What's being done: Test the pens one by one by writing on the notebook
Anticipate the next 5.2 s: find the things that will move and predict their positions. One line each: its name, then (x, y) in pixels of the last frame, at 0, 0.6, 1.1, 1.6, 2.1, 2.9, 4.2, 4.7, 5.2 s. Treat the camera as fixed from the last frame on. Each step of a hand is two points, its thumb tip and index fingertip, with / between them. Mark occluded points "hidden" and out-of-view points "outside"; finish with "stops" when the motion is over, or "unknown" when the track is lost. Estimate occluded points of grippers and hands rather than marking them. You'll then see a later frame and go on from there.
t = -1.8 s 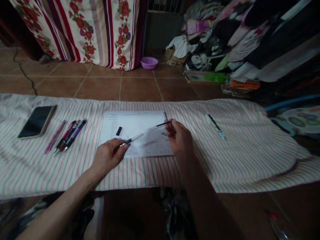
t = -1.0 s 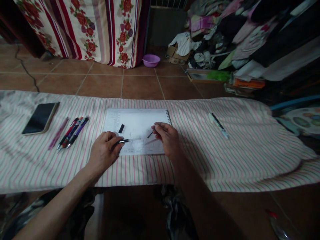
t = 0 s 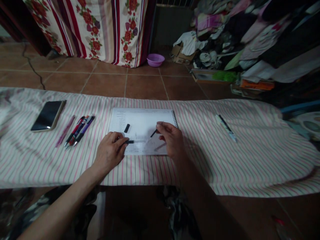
black and clear pen barrel: (130, 142) (127, 137) (128, 134) (129, 133) (130, 129) (121, 129) (118, 130) (117, 129) (120, 129)
thin ink refill: (154, 133) (153, 134) (150, 134) (150, 135) (153, 132) (155, 130) (167, 126) (172, 124) (166, 124)
left hand: (127, 144)/(129, 139) (122, 138)/(125, 134) (123, 136)/(125, 131) (125, 135)/(128, 129) (135, 136)/(137, 138) (121, 130)/(123, 130) (119, 131)/(122, 131) (119, 129)/(122, 129) (126, 129)/(126, 132)
right hand: (156, 125)/(157, 124) (157, 125)/(155, 130) (144, 131)/(144, 135) (143, 133)/(144, 135) (148, 128)/(147, 133) (155, 124)/(151, 126) (166, 120)/(165, 122) (172, 119)/(171, 120) (169, 118)/(164, 119)

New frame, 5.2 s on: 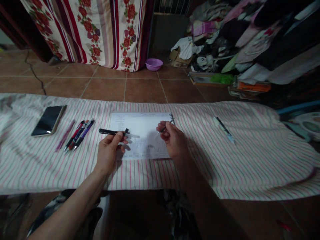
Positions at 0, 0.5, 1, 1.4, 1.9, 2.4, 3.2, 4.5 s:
black and clear pen barrel: (118, 133) (120, 133) (121, 133) (121, 133) (122, 133) (123, 133) (124, 133) (104, 133)
thin ink refill: (165, 128) (156, 127) (155, 128) (154, 128) (154, 128) (154, 128) (145, 130) hidden
left hand: (125, 133)/(124, 136) (121, 134)/(124, 135) (122, 134)/(125, 133) (122, 135)/(125, 134) (122, 135)/(125, 133) (122, 136)/(124, 134) (123, 136)/(125, 134) (105, 135)/(106, 132)
right hand: (167, 122)/(162, 123) (159, 124)/(153, 126) (158, 124)/(153, 127) (158, 124)/(153, 127) (158, 124)/(154, 127) (159, 125)/(154, 126) (150, 127)/(150, 129) (139, 131)/(137, 129)

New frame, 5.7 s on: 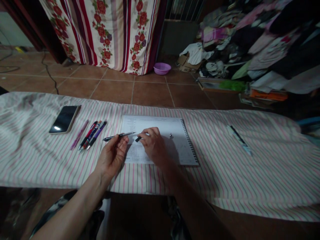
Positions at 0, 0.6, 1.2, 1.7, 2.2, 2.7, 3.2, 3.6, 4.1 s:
black and clear pen barrel: (118, 136) (124, 135) (131, 135) (131, 135) stops
black pen grip sleeve: (138, 139) (149, 135) (161, 137) (160, 137) (157, 136) (159, 135) stops
left hand: (118, 139)/(119, 136) (124, 137)/(126, 134) (131, 137)/(134, 134) (130, 138)/(134, 134) (130, 137)/(133, 134) (133, 139)/(135, 136) (134, 139)/(138, 137) stops
right hand: (140, 139)/(137, 138) (152, 137)/(150, 133) (161, 139)/(160, 122) (159, 139)/(158, 125) (159, 137)/(159, 126) (161, 134)/(161, 126) (161, 134)/(160, 126) (160, 134)/(159, 128) (159, 134)/(159, 129)

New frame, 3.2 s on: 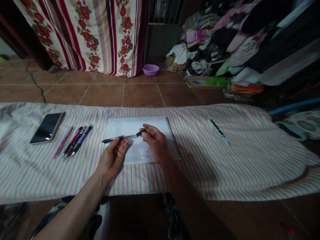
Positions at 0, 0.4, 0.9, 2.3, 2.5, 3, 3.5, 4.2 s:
black and clear pen barrel: (118, 139) (117, 139) (116, 138) (121, 139) (122, 139) (125, 139) (133, 136) (133, 143)
black pen grip sleeve: (139, 133) (139, 133) (139, 132) (136, 137) (137, 137) (139, 135) (148, 131) (141, 133)
left hand: (119, 141)/(121, 138) (120, 140)/(122, 138) (120, 139)/(121, 136) (125, 141)/(127, 137) (125, 140)/(127, 138) (128, 139)/(130, 138) (126, 145)/(127, 142) (134, 145)/(137, 147)
right hand: (142, 133)/(143, 125) (141, 133)/(142, 127) (141, 133)/(142, 128) (136, 138)/(136, 137) (136, 138)/(136, 138) (135, 137)/(134, 134) (145, 131)/(144, 133) (140, 136)/(137, 132)

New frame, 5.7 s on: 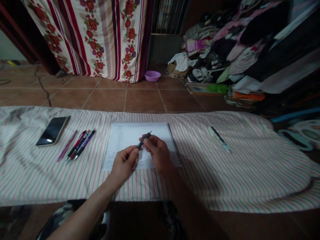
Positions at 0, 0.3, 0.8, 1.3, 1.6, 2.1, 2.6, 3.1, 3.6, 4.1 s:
left hand: (139, 149)/(142, 150) (136, 152)/(138, 145) (143, 148)/(145, 155) (139, 152)/(142, 149) (143, 148)/(145, 154) (144, 149)/(145, 156) (142, 152)/(144, 154) (141, 152)/(144, 159) stops
right hand: (143, 140)/(143, 139) (142, 139)/(144, 141) (148, 138)/(145, 134) (145, 137)/(146, 140) (149, 136)/(145, 140) (147, 138)/(147, 138) (146, 138)/(149, 144) (148, 141)/(145, 138) (145, 139)/(149, 146) (148, 140)/(145, 137)

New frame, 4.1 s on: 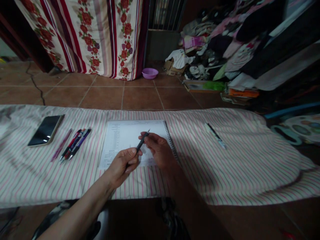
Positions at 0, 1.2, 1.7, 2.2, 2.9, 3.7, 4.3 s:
right hand: (144, 138)/(142, 135) (144, 137)/(142, 137) (143, 138)/(146, 140) (144, 139)/(143, 136) (143, 139)/(143, 138) (143, 139)/(144, 137) (142, 139)/(143, 140)

